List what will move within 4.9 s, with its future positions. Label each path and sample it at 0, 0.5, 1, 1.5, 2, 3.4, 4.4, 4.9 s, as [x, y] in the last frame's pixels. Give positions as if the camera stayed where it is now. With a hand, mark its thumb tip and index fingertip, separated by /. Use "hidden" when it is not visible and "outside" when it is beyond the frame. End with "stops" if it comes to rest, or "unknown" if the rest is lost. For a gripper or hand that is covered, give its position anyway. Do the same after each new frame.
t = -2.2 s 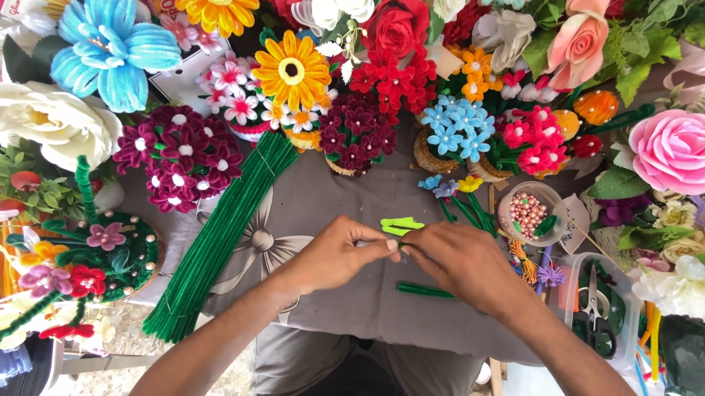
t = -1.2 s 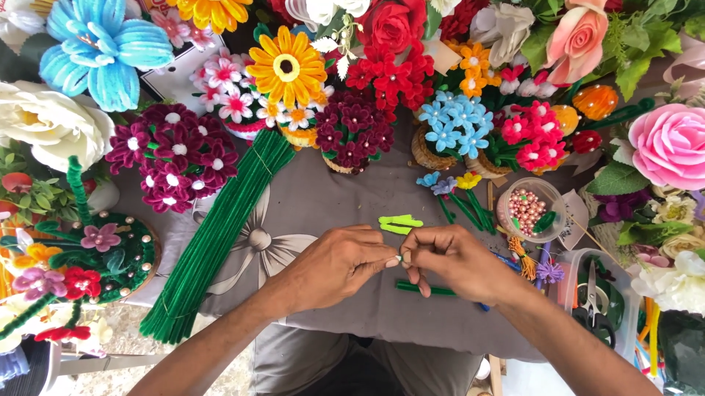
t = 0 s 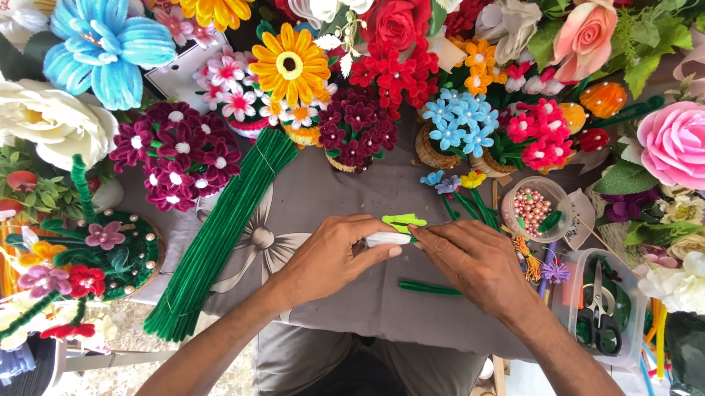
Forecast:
white pipe-cleaner flower bud with green stem: [397, 239] [399, 233] [406, 225] [402, 224] [396, 216] [413, 204] stops
lime green pipe-cleaner petal: [398, 218] [398, 218] [398, 218] [398, 218] [398, 218] [405, 216] [418, 223] [411, 233]
short dark green pipe-cleaner stem: [427, 285] [427, 285] [427, 285] [427, 285] [427, 285] [439, 272] [425, 201] [416, 211]
left hand: [395, 250]/[404, 241] [398, 245]/[403, 227] [406, 228]/[404, 210] [398, 216]/[400, 207] [387, 199]/[390, 197] [400, 221]/[401, 216] [408, 229]/[413, 225] [408, 238]/[410, 232]
right hand: [424, 240]/[412, 235] [426, 236]/[415, 232] [418, 237]/[409, 233] [417, 245]/[409, 235] [415, 236]/[404, 228] [438, 287]/[436, 277] [420, 223]/[417, 221] [418, 228]/[414, 234]

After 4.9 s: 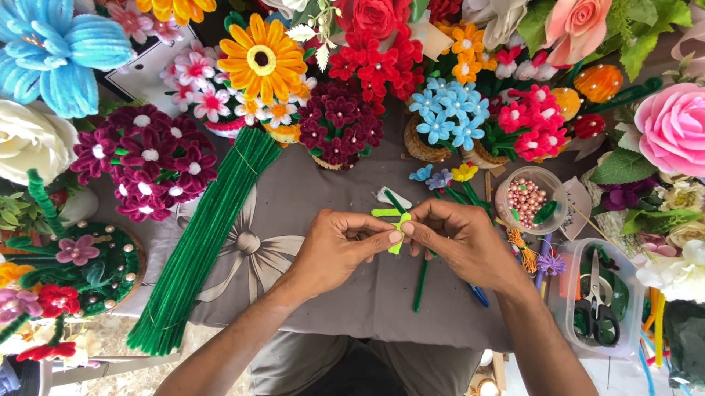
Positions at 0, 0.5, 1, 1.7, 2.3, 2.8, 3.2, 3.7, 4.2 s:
lime green pipe-cleaner petal: [399, 235] [403, 243] [408, 241] [386, 218] [399, 217] [401, 219] [408, 226] [408, 226] [429, 224]
short dark green pipe-cleaner stem: [402, 212] [402, 219] [401, 219] [426, 219] [432, 233] [431, 232] [439, 242] [441, 244] [468, 232]
left hand: [397, 239]/[399, 232] [402, 248]/[404, 237] [399, 240]/[399, 232] [381, 224]/[379, 223] [393, 228]/[395, 225] [395, 232]/[397, 227] [398, 238]/[401, 228] [400, 240]/[398, 233] [382, 233]/[387, 233]
right hand: [407, 227]/[403, 233] [408, 235]/[404, 241] [411, 239]/[410, 243] [429, 236]/[416, 224] [426, 239]/[432, 233] [423, 239]/[426, 226] [415, 243]/[420, 227] [416, 233]/[421, 224] [445, 224]/[445, 216]

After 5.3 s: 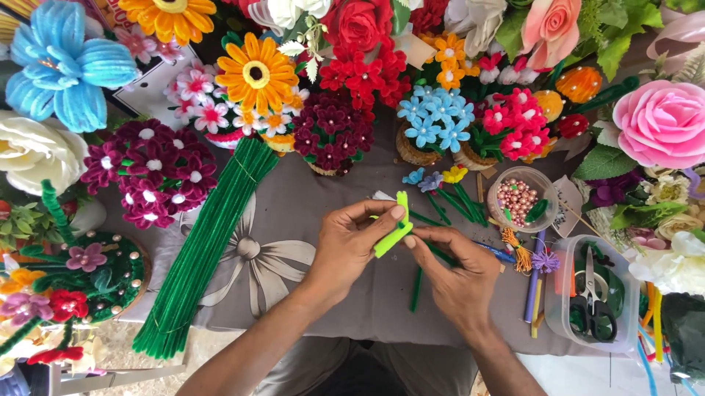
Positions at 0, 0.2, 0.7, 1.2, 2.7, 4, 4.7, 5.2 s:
lime green pipe-cleaner petal: [391, 241] [395, 237] [416, 243] [408, 234] [398, 242] [401, 242] [401, 231] [395, 235]
lime green pipe-cleaner petal: [403, 207] [403, 204] [407, 226] [395, 225] [393, 224] [401, 226] [403, 227] [397, 232]
short dark green pipe-cleaner stem: [435, 250] [435, 250] [425, 223] [415, 218] [429, 244] [432, 243] [427, 243] [422, 249]
left hand: [401, 211]/[402, 210] [400, 212]/[404, 209] [402, 217]/[399, 214] [388, 227]/[384, 216] [394, 236]/[388, 230] [406, 236]/[403, 216] [401, 239]/[412, 222] [403, 241]/[413, 228]
right hand: [409, 241]/[413, 236] [410, 239]/[417, 226] [420, 236]/[421, 236] [414, 230]/[415, 229] [409, 237]/[404, 234] [410, 219]/[410, 223] [408, 236]/[403, 221] [404, 236]/[399, 230]

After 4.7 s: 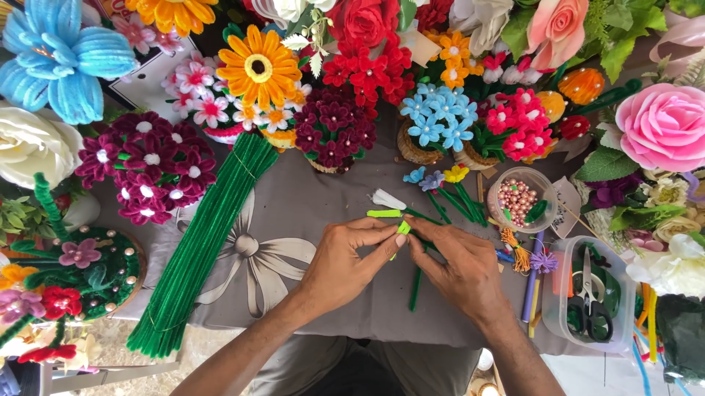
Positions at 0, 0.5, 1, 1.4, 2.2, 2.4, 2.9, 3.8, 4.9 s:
lime green pipe-cleaner petal: [402, 230] [396, 235] [402, 230] [417, 236] [404, 248] [400, 249] [400, 242] [398, 237] [396, 227]
lime green pipe-cleaner petal: [404, 227] [398, 231] [401, 229] [412, 234] [398, 247] [394, 248] [395, 242] [394, 235] hidden
lime green pipe-cleaner petal: [383, 213] [383, 213] [383, 213] [386, 212] [393, 233] [390, 225] [395, 215] [396, 221] [397, 221]
short dark green pipe-cleaner stem: [427, 243] [423, 249] [441, 246] [454, 244] [436, 241] [435, 243] [435, 243] [429, 239] [423, 240]
left hand: [402, 238]/[413, 221] [404, 240]/[414, 227] [398, 244]/[405, 221] [376, 223]/[376, 218] [391, 239]/[398, 228] [397, 232]/[394, 211] [403, 223]/[401, 217] [390, 228]/[400, 217] [400, 236]/[401, 222]
right hand: [408, 235]/[404, 220] [404, 235]/[400, 229] [415, 233]/[407, 227] [431, 233]/[428, 219] [418, 240]/[411, 234] [414, 241]/[412, 234] [412, 234]/[412, 225] [411, 230]/[408, 226] [405, 227]/[404, 224]

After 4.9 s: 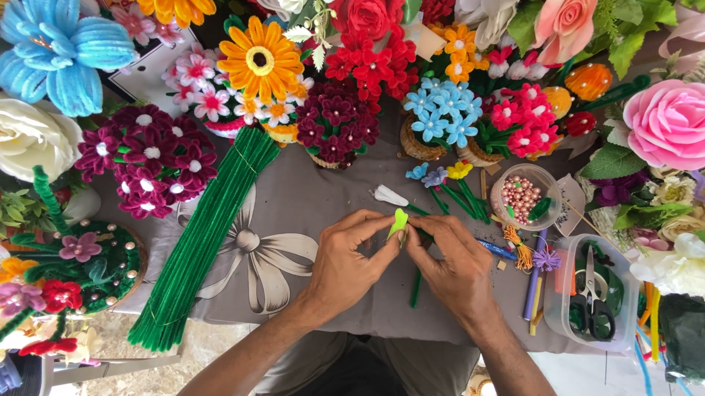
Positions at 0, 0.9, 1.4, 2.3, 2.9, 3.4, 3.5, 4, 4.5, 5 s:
lime green pipe-cleaner petal: [399, 223] [397, 225] [393, 237] [384, 247] [395, 228] [394, 215] stops
left hand: [402, 233]/[403, 218] [399, 234]/[406, 222] [401, 228]/[406, 215] [397, 235]/[400, 223] [387, 238]/[404, 228] [389, 226]/[388, 231] [389, 227]/[387, 230] [388, 227]/[382, 236] [383, 224]/[376, 237] [384, 225]/[374, 243]
right hand: [407, 223]/[407, 221] [410, 226]/[409, 223] [415, 228]/[415, 213] [402, 236]/[397, 225] [399, 234]/[397, 227] [401, 225]/[396, 218] [400, 226]/[395, 220] [401, 224]/[394, 213] [395, 228]/[391, 216] [397, 228]/[395, 222]

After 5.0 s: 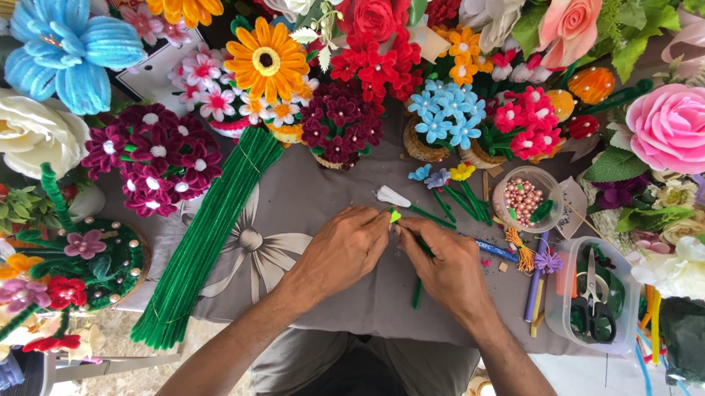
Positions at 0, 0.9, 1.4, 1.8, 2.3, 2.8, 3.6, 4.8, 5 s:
lime green pipe-cleaner petal: [394, 217] [393, 217] [389, 225] [391, 226] [391, 225] [389, 224] [377, 225] [391, 226] [391, 229]
short dark green pipe-cleaner stem: [424, 245] [410, 226] [406, 227] hidden hidden hidden hidden hidden hidden
left hand: [387, 226]/[377, 243] [377, 223]/[375, 235] [375, 227]/[371, 243] [374, 227]/[373, 244] [388, 225]/[382, 240] [388, 224]/[386, 241] [390, 243]/[392, 204] [392, 233]/[397, 232] [392, 234]/[399, 232]
right hand: [400, 228]/[398, 223] [398, 226]/[389, 206] [399, 232]/[390, 218] [403, 232]/[394, 223] [403, 231]/[397, 224] [402, 230]/[395, 223] [402, 225]/[398, 221] [404, 224]/[399, 225] [403, 228]/[399, 228]

